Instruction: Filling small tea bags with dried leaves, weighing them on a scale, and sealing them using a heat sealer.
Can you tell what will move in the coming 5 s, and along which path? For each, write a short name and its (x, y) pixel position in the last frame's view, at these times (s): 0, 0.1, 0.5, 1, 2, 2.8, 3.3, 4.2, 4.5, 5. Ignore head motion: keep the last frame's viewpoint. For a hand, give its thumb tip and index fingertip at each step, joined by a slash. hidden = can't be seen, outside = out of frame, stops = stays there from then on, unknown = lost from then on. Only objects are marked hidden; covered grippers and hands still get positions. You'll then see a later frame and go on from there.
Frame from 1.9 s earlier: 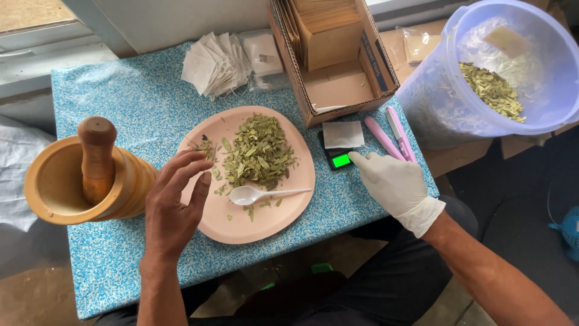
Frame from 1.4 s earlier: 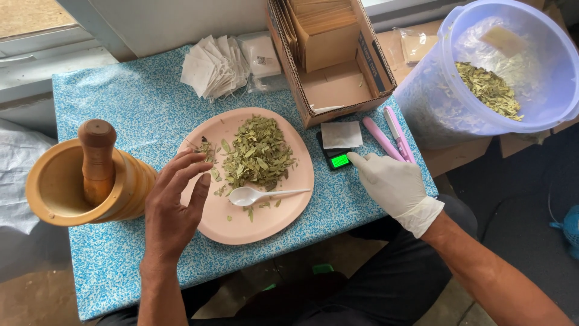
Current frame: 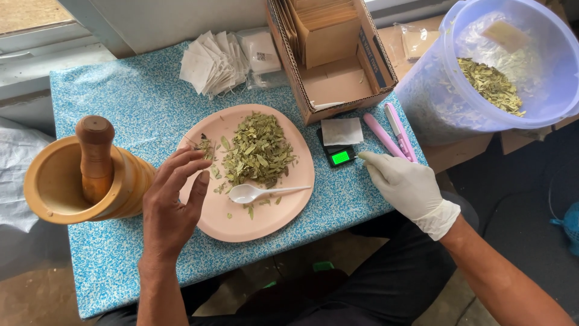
right hand: (373, 168)/(364, 157) (372, 167)/(363, 157) (371, 166)/(363, 158) (382, 150)/(378, 145) (362, 128)/(357, 126) (358, 123)/(350, 117) (370, 118)/(363, 105) (415, 119)/(399, 115) (385, 143)/(375, 137) (374, 162)/(360, 157)

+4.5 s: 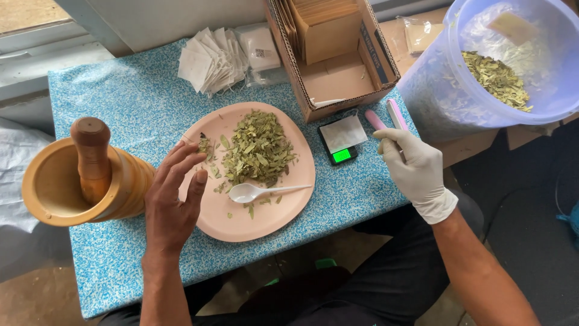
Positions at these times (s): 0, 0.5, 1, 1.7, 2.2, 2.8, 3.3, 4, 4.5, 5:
left hand: (206, 169)/(205, 153) (205, 170)/(208, 154) (194, 173)/(208, 153) (180, 179)/(203, 151) (177, 183)/(205, 150) (171, 184)/(198, 148) (169, 180)/(199, 148) stops
right hand: (386, 140)/(377, 134) (376, 159)/(362, 154) (375, 162)/(360, 154) (373, 162)/(361, 153) (369, 164)/(359, 155) (371, 161)/(358, 151) (368, 163)/(357, 153) (370, 162)/(358, 152) (368, 164)/(357, 152) (365, 165)/(357, 155)

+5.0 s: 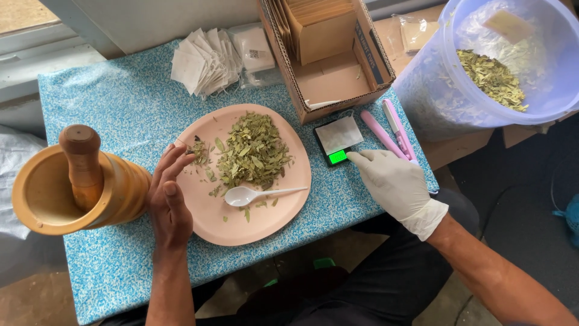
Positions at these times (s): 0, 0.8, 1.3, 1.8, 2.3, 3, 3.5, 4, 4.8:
small white tea bag: (339, 135) (339, 135) (339, 135) (339, 135) (339, 135) (339, 135) (340, 134) (354, 126) (341, 119)
right hand: (360, 165)/(352, 156) (361, 164)/(348, 154) (367, 163)/(350, 152) (365, 164)/(350, 151) (363, 166)/(348, 153) (368, 157)/(364, 146) (356, 127)/(351, 121) (373, 115)/(368, 110) (364, 107)/(357, 111)

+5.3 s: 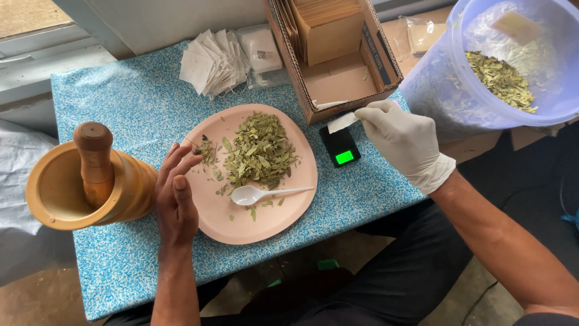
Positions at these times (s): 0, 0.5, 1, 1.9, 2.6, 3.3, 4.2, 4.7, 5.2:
small white tea bag: (345, 121) (342, 124) (340, 126) (343, 128) (344, 131) (346, 132) stops
right hand: (369, 110)/(359, 116) (366, 112)/(356, 117) (360, 116)/(352, 120) (362, 128)/(355, 129) (369, 132)/(356, 129) (343, 226)/(323, 230) (396, 142)/(381, 131) (362, 129)/(354, 120) (369, 125)/(357, 124)

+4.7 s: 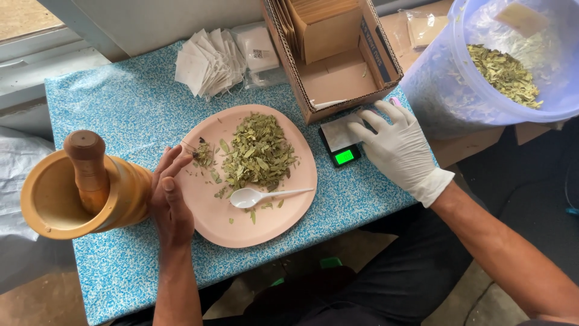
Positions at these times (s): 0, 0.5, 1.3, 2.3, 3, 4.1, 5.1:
right hand: (361, 127)/(352, 119) (368, 124)/(356, 123) (399, 140)/(371, 129) (376, 159)/(362, 154) (375, 161)/(360, 151) (331, 159)/(334, 131) (369, 136)/(337, 137)

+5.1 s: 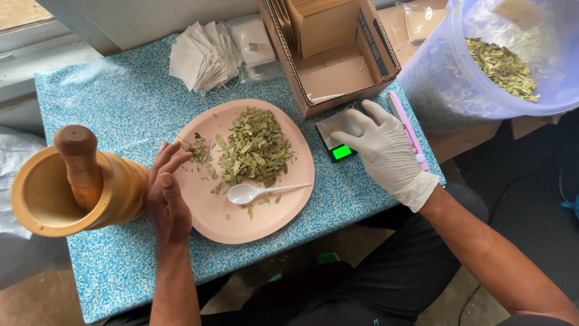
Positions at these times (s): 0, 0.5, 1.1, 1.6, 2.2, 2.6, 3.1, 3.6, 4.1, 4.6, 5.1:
right hand: (366, 131)/(334, 132) (399, 137)/(372, 129) (397, 143)/(372, 131) (386, 149)/(363, 139) (376, 154)/(352, 146) (376, 155)/(349, 140) (368, 140)/(334, 120) (359, 140)/(328, 120) (364, 143)/(332, 124) (366, 140)/(334, 120) (377, 141)/(350, 130)

